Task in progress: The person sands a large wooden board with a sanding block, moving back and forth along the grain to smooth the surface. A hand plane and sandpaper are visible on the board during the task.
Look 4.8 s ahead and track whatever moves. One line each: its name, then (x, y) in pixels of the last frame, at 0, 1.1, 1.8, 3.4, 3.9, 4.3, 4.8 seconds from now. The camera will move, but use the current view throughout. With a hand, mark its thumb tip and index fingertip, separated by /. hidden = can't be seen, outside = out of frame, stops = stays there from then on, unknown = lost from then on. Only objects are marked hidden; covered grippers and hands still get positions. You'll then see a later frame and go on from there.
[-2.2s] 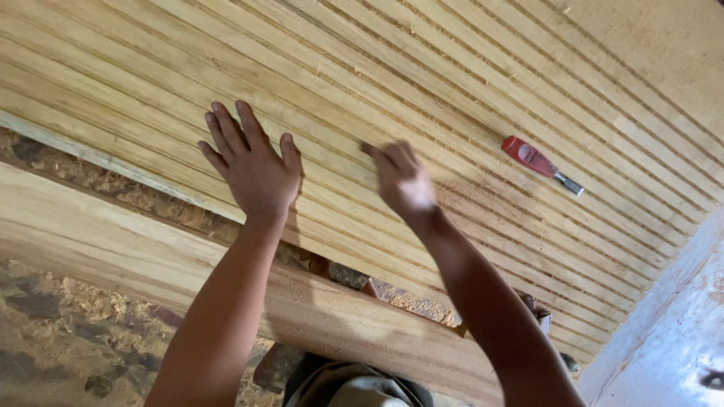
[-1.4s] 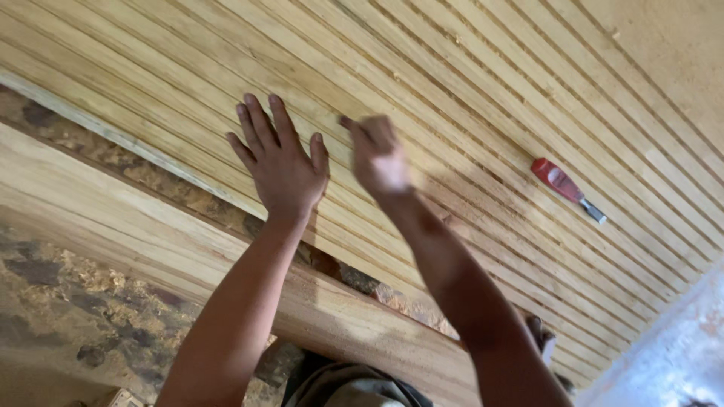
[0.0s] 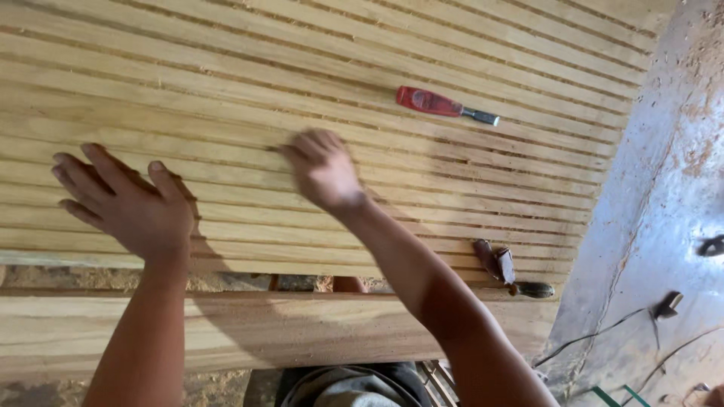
folded sandpaper strip: (279, 149) (291, 144) (306, 151) (359, 159) (513, 178) (552, 191) (613, 223)
left hand: (151, 159)/(85, 143) (146, 157)/(78, 140) (145, 160)/(75, 144) (159, 162)/(109, 150) unknown
right hand: (299, 151)/(281, 149) (305, 149)/(297, 145) (312, 148)/(301, 147) (359, 176)/(356, 164) (519, 180)/(505, 175) (571, 202)/(559, 190) (618, 225)/(614, 221)

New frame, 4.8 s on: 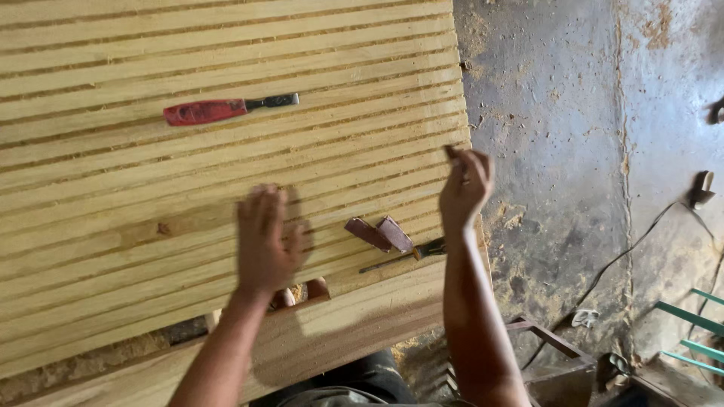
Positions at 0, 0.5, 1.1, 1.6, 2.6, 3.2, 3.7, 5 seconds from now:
folded sandpaper strip: (454, 154) (376, 191) (381, 159) (370, 153) (382, 146) hidden hidden (413, 133)
left hand: (298, 223)/(283, 190) (372, 192)/(367, 157) (364, 177)/(359, 148) (362, 159)/(365, 147) (378, 140)/(375, 146) (400, 139)/(400, 145) (385, 141)/(382, 147) (405, 133)/(407, 139)
right hand: (459, 154)/(454, 151) (381, 189)/(379, 183) (385, 159)/(386, 153) (448, 152)/(447, 148) (459, 137)/(480, 130) stops

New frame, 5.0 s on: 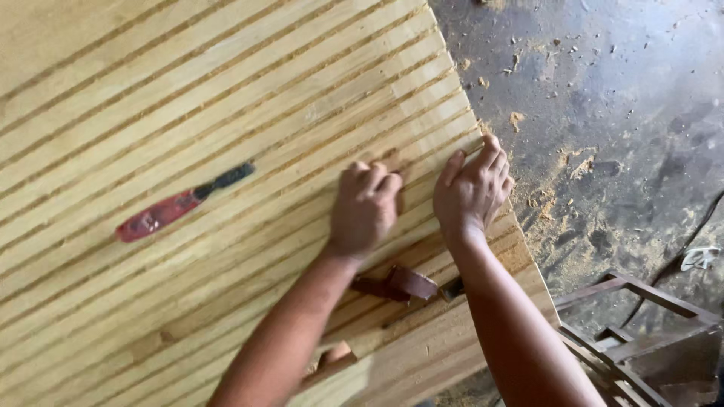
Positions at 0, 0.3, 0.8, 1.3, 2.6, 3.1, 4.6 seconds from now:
folded sandpaper strip: (398, 175) (359, 193) (421, 163) (325, 218) hidden (275, 241) (277, 247)
left hand: (387, 178)/(392, 185) (359, 197)/(351, 202) (407, 176)/(409, 175) (327, 220)/(318, 229) (368, 189)/(375, 188) (271, 249)/(265, 254) (272, 251)/(262, 259)

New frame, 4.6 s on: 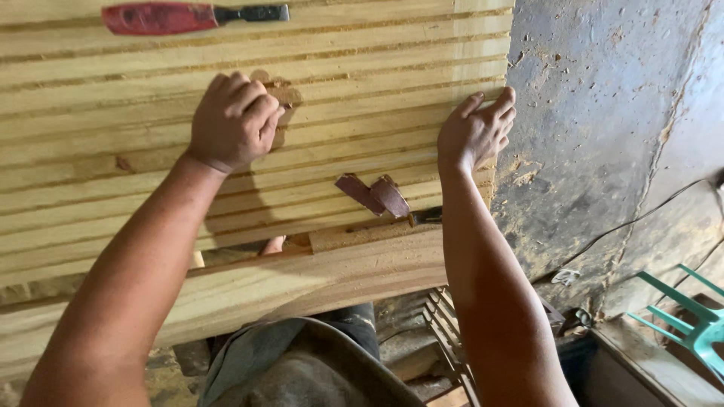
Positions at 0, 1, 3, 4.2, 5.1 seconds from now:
folded sandpaper strip: (283, 109) (262, 116) (322, 103) (302, 127) (329, 129)
left hand: (282, 108)/(272, 110) (238, 170)/(180, 182) unknown
right hand: (482, 95)/(514, 89) (472, 101)/(519, 90) (335, 105)/(323, 103) (302, 125)/(291, 129) (328, 129)/(321, 133)

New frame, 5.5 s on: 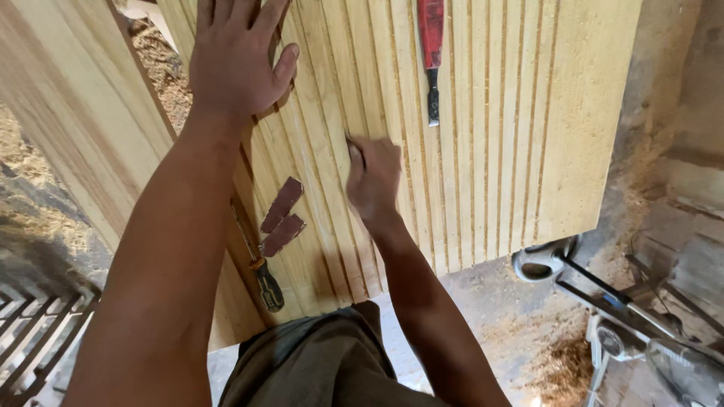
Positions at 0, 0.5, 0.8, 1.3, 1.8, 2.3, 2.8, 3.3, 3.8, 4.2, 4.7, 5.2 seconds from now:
folded sandpaper strip: (353, 145) (353, 144) (347, 118) (349, 127) (351, 144) (357, 159) (354, 156) (358, 167) (352, 150) (333, 60) (336, 88) (343, 92)
right hand: (353, 142)/(348, 134) (353, 139)/(347, 131) (348, 120)/(344, 113) (350, 125)/(344, 118) (353, 139)/(346, 132) (358, 158)/(352, 152) (354, 149)/(348, 144) (359, 171)/(355, 163) (356, 163)/(352, 156) (339, 78)/(334, 70) (339, 100)/(339, 91) (343, 109)/(344, 99)

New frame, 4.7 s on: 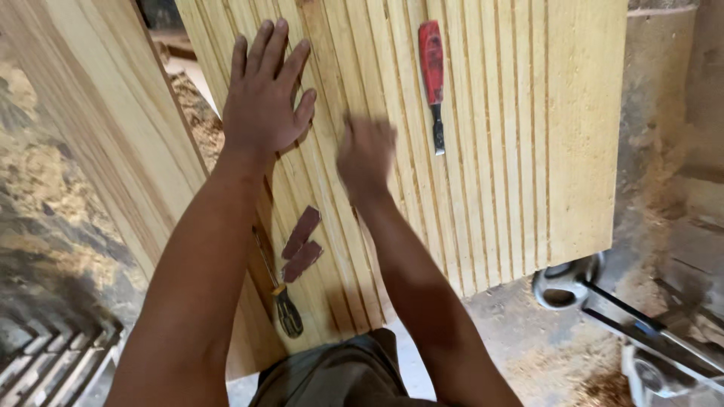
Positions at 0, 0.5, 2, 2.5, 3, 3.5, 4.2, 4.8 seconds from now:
folded sandpaper strip: (347, 120) (354, 123) (359, 154) (348, 127) (352, 142) (349, 115) (340, 60) (362, 145)
red-handled chisel: (433, 87) (433, 87) outside (226, 17) stops
left hand: (311, 89)/(303, 39) (312, 87)/(305, 35) outside (283, 89)/(231, 47) (286, 85)/(236, 39) (286, 88)/(235, 42) (287, 90)/(239, 45) (283, 102)/(246, 54)
right hand: (351, 130)/(351, 122) (354, 138)/(355, 129) (360, 166)/(359, 159) (355, 149)/(350, 138) (356, 157)/(356, 139) (354, 134)/(353, 117) (348, 92)/(345, 65) (372, 177)/(368, 155)

